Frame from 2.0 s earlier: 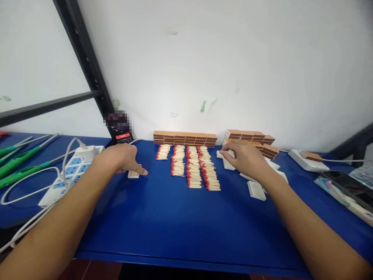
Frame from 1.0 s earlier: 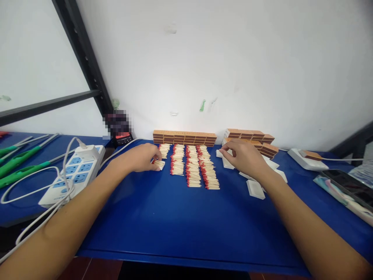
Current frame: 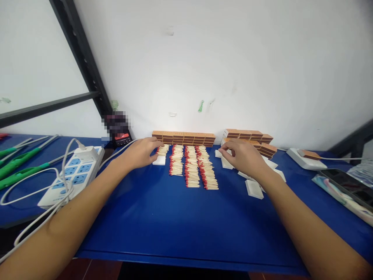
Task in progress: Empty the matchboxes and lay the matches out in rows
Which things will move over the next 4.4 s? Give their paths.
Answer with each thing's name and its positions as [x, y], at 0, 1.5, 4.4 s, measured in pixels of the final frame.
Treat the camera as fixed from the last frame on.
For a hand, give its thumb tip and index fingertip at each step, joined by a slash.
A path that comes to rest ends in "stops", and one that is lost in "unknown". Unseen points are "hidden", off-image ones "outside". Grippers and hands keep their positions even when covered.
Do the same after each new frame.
left hand: [158, 154]/[165, 148] [164, 173]/[170, 144] [169, 162]/[170, 152]
right hand: [221, 149]/[223, 154] [225, 145]/[231, 150] [223, 137]/[244, 129]

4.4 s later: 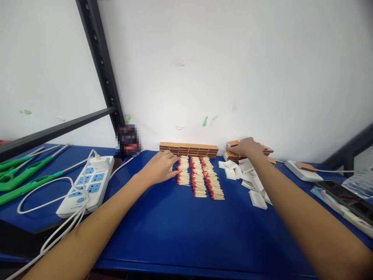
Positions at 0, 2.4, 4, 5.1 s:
left hand: [178, 172]/[178, 163] [178, 173]/[177, 166] [178, 174]/[177, 167] [204, 186]/[203, 167]
right hand: [226, 148]/[245, 141] [233, 148]/[243, 148] [235, 145]/[243, 145] [208, 176]/[217, 167]

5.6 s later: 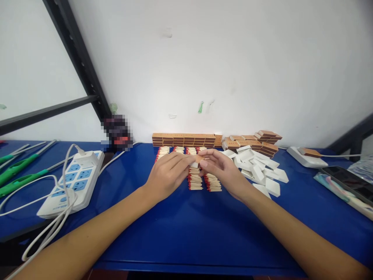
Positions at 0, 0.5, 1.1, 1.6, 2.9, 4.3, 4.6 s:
orange matchbox sleeve: [197, 160] [195, 165] [194, 160] [196, 161] [220, 145] stops
white matchbox tray: hidden hidden [183, 163] [185, 166] [180, 188] [180, 178] [179, 178]
bunch of red-tipped matches: hidden hidden hidden [185, 165] [179, 185] hidden hidden
left hand: [190, 167]/[198, 161] [195, 172]/[196, 158] [196, 165]/[193, 151] [192, 169]/[190, 156] [180, 190]/[176, 189] [178, 175]/[175, 183] unknown
right hand: [198, 163]/[199, 158] [200, 161]/[202, 156] [201, 158]/[199, 163] [199, 162]/[197, 164] [219, 142]/[226, 147] stops

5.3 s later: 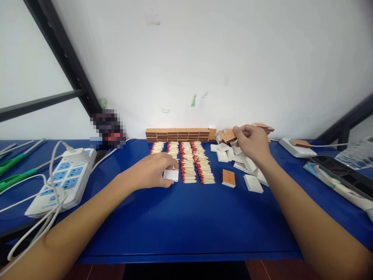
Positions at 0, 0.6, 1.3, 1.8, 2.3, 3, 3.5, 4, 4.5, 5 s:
orange matchbox sleeve: [228, 135] [227, 138] [197, 125] [156, 125] [151, 129] stops
white matchbox tray: [171, 175] [171, 165] [168, 144] [167, 154] [159, 149] [150, 146] [158, 147] hidden hidden hidden
orange matchbox sleeve: [228, 178] [228, 178] [228, 178] [228, 178] [228, 178] [228, 178] [228, 178] [228, 178] [213, 159] [188, 161]
left hand: [171, 181]/[177, 172] [173, 171]/[177, 161] [166, 145]/[173, 142] [166, 142]/[172, 145] [153, 139]/[158, 139] [146, 136]/[146, 129] [153, 135]/[154, 128] [176, 147]/[174, 144] [185, 166]/[184, 154] [188, 167]/[189, 154]
right hand: [233, 127]/[235, 137] [230, 128]/[236, 139] [197, 123]/[201, 129] [161, 124]/[161, 130] [155, 123]/[160, 128] [152, 130]/[154, 129] [158, 155]/[160, 151] unknown

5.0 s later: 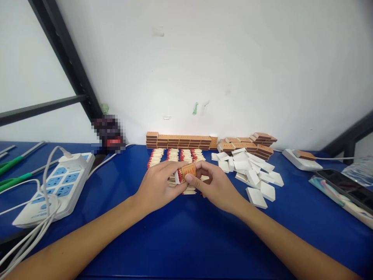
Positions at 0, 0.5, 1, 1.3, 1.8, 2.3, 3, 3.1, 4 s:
orange matchbox sleeve: [188, 172] [197, 160] [209, 153] [210, 152] [212, 150] stops
white matchbox tray: [177, 177] [177, 162] [151, 186] [153, 183] [152, 173] [152, 172] [148, 164] [151, 173] [140, 182]
bunch of red-tipped matches: hidden [177, 161] [151, 184] [153, 181] hidden hidden [151, 172] stops
left hand: [188, 179]/[190, 164] [181, 169]/[176, 156] [154, 193]/[152, 183] [156, 188]/[161, 179] [152, 176]/[160, 167] [155, 171]/[155, 160] [151, 171]/[153, 151] [153, 181]/[158, 161] [141, 188]/[153, 178]
right hand: [185, 177]/[190, 176] [202, 155]/[207, 167] [214, 149]/[217, 158] [215, 149]/[218, 159] [218, 147]/[220, 155] stops

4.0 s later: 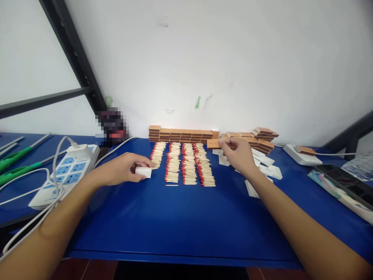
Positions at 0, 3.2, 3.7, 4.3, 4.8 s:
orange matchbox sleeve: [214, 144] [164, 127] stops
orange matchbox: hidden hidden [234, 134] [225, 136] [190, 163]
right hand: [219, 141]/[222, 149] [269, 147]/[273, 152] [240, 137]/[240, 135] [223, 143]/[223, 136] [195, 168]/[191, 158]

